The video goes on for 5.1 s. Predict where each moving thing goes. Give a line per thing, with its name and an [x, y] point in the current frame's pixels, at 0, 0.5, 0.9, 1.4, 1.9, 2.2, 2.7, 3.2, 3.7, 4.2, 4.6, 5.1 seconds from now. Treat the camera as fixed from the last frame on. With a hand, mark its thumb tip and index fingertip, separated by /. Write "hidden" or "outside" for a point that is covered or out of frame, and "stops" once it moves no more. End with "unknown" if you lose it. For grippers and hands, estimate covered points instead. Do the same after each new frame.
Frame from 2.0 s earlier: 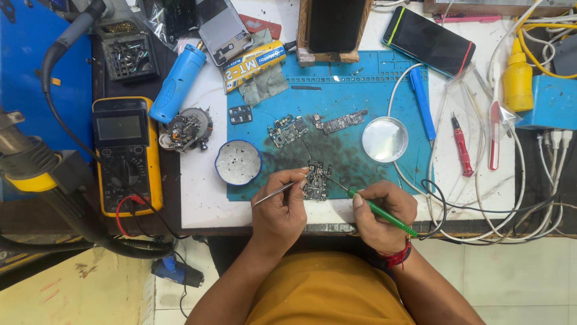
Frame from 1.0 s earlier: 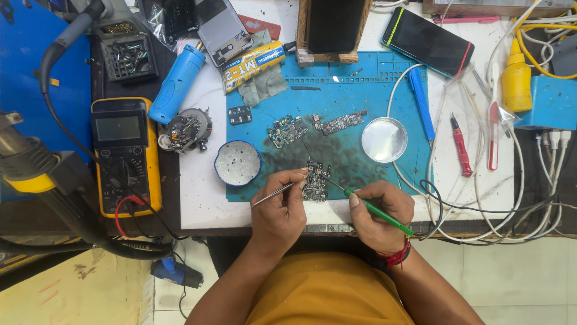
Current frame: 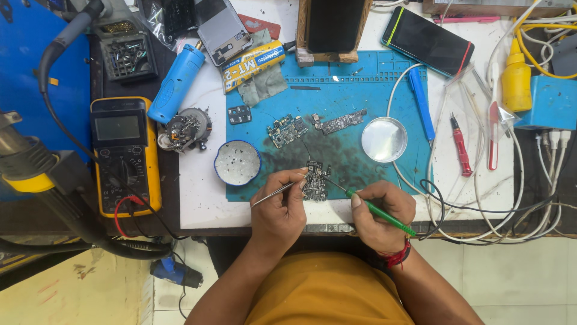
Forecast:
green soldering iron: [378, 210] [377, 210] [377, 210] [376, 209] [380, 209] [379, 209] [385, 204] [345, 185] [347, 175] [347, 179] [371, 200] [369, 200]
metal tweezers: [275, 192] [274, 193] [275, 193] [276, 193] [277, 193] [277, 194] [276, 193] [263, 196] [262, 184] [265, 185] [272, 187] [278, 189]
small black circuit board: [316, 181] [316, 181] [316, 181] [316, 181] [316, 181] [316, 181] [316, 181] [315, 171] [318, 179] [321, 164] stops
left hand: [300, 180]/[298, 177] [300, 181]/[297, 177] [300, 182]/[297, 177] [301, 181]/[298, 178] [301, 181]/[299, 177] [301, 181]/[299, 177] [302, 181]/[299, 177] [292, 186]/[284, 178] [287, 178]/[283, 171] [292, 180]/[287, 174] [298, 180]/[295, 176] [302, 180]/[298, 176]
right hand: [358, 195]/[362, 196] [357, 195]/[361, 196] [358, 196]/[362, 197] [358, 194]/[362, 194] [362, 195]/[366, 195] [362, 194]/[366, 195] [365, 188]/[364, 177] [326, 196]/[333, 163] [340, 173]/[337, 153] [328, 184]/[337, 152] [353, 189]/[355, 180] [350, 188]/[355, 185]

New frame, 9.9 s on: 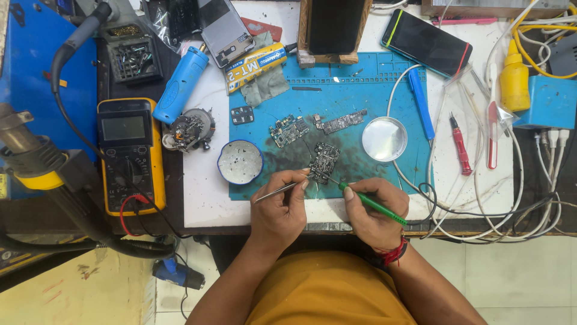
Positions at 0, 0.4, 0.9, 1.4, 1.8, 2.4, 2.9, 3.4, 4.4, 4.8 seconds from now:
right hand: [349, 190]/[353, 188] [353, 188]/[357, 185] [352, 189]/[356, 187] [352, 188]/[356, 185] [352, 187]/[357, 184] [351, 188]/[356, 184] [351, 188]/[355, 184] [354, 186]/[357, 181] [343, 196]/[353, 174] [353, 187]/[358, 182]

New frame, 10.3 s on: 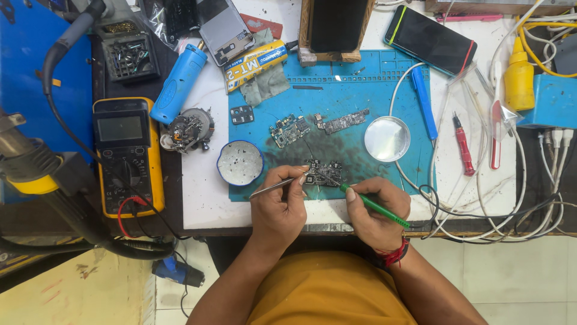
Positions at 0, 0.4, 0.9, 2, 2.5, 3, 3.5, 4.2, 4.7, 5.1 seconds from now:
green soldering iron: [371, 204] [371, 204] [372, 203] [373, 203] [378, 199] [351, 185] [380, 198] [374, 205] stops
right hand: [351, 190]/[356, 189] [350, 190]/[355, 189] [353, 189]/[356, 188] [355, 189]/[358, 188] [358, 185]/[358, 170] [327, 191]/[338, 164] [362, 189]/[365, 181] [354, 193]/[359, 190] stops

